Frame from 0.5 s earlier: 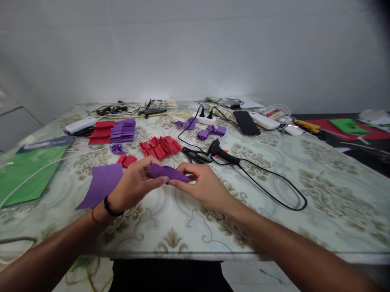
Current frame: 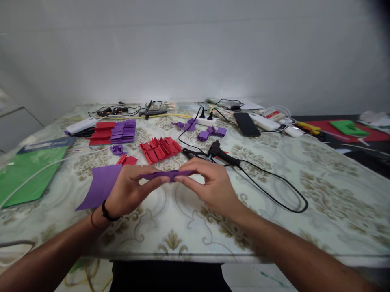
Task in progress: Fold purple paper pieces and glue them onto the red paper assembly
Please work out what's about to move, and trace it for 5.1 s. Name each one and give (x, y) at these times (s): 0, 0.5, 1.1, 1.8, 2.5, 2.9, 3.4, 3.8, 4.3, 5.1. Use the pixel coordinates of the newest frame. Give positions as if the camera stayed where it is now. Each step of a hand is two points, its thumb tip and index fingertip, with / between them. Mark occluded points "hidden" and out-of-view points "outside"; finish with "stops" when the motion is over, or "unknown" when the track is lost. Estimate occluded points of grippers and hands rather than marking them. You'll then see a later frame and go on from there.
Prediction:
folded purple paper piece: (169, 174) (167, 180) (165, 194) (168, 192) (170, 189) (169, 187) (170, 189) (170, 193) (171, 182) (172, 189)
left hand: (169, 178)/(170, 180) (172, 182)/(168, 185) (172, 183)/(150, 194) (170, 180)/(174, 174) (169, 182)/(169, 182) (169, 180)/(167, 172) (171, 177)/(170, 177) (170, 179)/(170, 181) (170, 179)/(162, 174) (171, 182)/(171, 183)
right hand: (174, 177)/(173, 176) (173, 178)/(174, 183) (171, 182)/(174, 184) (173, 179)/(173, 178) (178, 178)/(173, 174) (174, 175)/(176, 179) (173, 177)/(173, 181) (172, 179)/(174, 185) (169, 186)/(173, 187) (172, 181)/(173, 186)

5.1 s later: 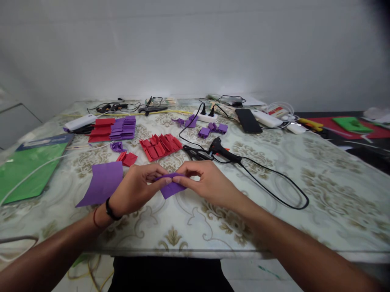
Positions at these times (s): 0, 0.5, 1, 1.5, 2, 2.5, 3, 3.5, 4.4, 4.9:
folded purple paper piece: (172, 186) (173, 196) (172, 183) (175, 187) (173, 193) (174, 188) (172, 180) (173, 177) (173, 190) (172, 178)
left hand: (172, 179)/(171, 180) (171, 185)/(167, 196) (170, 177)/(171, 171) (164, 177)/(165, 179) (168, 182)/(169, 181) (167, 180)/(163, 180) (169, 174)/(167, 164) (168, 171)/(174, 175) (171, 179)/(172, 185) (175, 183)/(176, 166)
right hand: (173, 178)/(174, 182) (172, 181)/(171, 186) (173, 177)/(174, 176) (182, 177)/(175, 177) (175, 183)/(169, 179) (184, 180)/(172, 183) (175, 173)/(173, 174) (176, 173)/(176, 173) (173, 177)/(174, 182) (176, 169)/(182, 178)

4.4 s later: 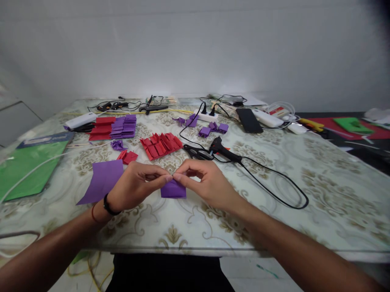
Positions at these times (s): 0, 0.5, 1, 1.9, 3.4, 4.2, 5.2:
folded purple paper piece: (173, 188) (172, 176) (164, 173) (170, 182) (168, 172) (169, 177) (169, 178)
left hand: (171, 177)/(172, 183) (175, 181)/(176, 165) (169, 178)/(171, 159) (173, 185)/(177, 176) (174, 181)/(171, 166) (177, 180)/(177, 169) (174, 181)/(176, 168)
right hand: (173, 176)/(175, 181) (177, 168)/(183, 177) (176, 174)/(167, 170) (177, 183)/(176, 186) (170, 179)/(180, 181) (173, 171)/(180, 184) (171, 180)/(179, 192)

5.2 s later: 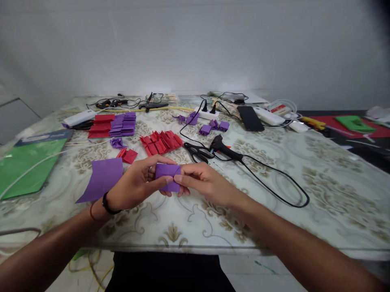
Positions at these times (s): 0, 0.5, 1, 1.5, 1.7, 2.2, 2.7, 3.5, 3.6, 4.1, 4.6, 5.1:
folded purple paper piece: (169, 176) (169, 176) (170, 162) (172, 164) (172, 164) (171, 165) (173, 167) (173, 176) (174, 179) (174, 174) (171, 170) (173, 171)
left hand: (174, 179)/(176, 166) (170, 170)/(174, 161) (168, 167)/(171, 157) (170, 167)/(173, 159) (170, 172)/(175, 157) (167, 168)/(174, 157) (168, 170)/(174, 160) (169, 169)/(174, 172) (170, 171)/(176, 172) (169, 171)/(163, 167) (174, 172)/(165, 162) (173, 167)/(156, 172)
right hand: (171, 179)/(180, 191) (172, 171)/(183, 189) (179, 174)/(178, 153) (180, 164)/(177, 163) (182, 166)/(177, 162) (180, 171)/(175, 162) (176, 169)/(173, 163) (178, 174)/(175, 167) (176, 175)/(174, 169) (175, 173)/(177, 164) (174, 171)/(181, 171) (173, 170)/(184, 174)

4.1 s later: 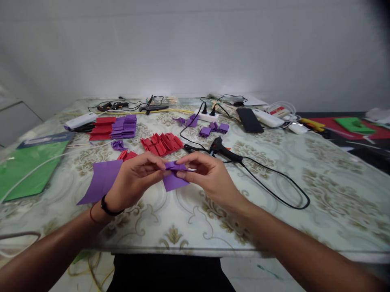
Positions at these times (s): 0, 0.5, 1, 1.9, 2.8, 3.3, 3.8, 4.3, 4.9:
left hand: (170, 173)/(164, 169) (174, 174)/(165, 164) (174, 169)/(157, 174) (175, 175)/(162, 173) (173, 176)/(162, 173) (173, 176)/(161, 173) (171, 173)/(162, 173) (172, 173)/(166, 174) (171, 174)/(172, 177)
right hand: (175, 175)/(178, 166) (174, 173)/(181, 173) (174, 171)/(184, 176) (174, 170)/(187, 176) (173, 174)/(180, 175) (172, 173)/(173, 166) (173, 172)/(176, 161) (169, 176)/(179, 173) (175, 170)/(174, 170)

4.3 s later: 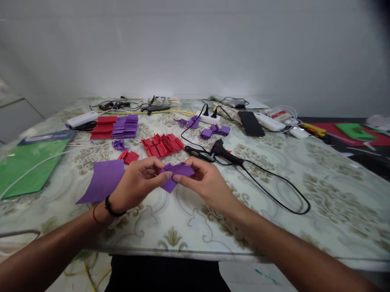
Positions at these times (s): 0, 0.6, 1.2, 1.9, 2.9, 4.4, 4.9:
folded purple paper piece: (174, 175) (171, 175) (174, 180) (175, 185) (173, 176) stops
left hand: (173, 174)/(167, 175) (172, 174)/(173, 178) (174, 177)/(173, 182) (175, 181)/(172, 187) (173, 176)/(163, 185) (171, 171)/(164, 167) (173, 176)/(164, 185)
right hand: (171, 177)/(180, 174) (177, 171)/(175, 171) (177, 174)/(172, 175) (175, 174)/(177, 179) (173, 176)/(179, 184) (187, 162)/(179, 154) (180, 168)/(184, 178)

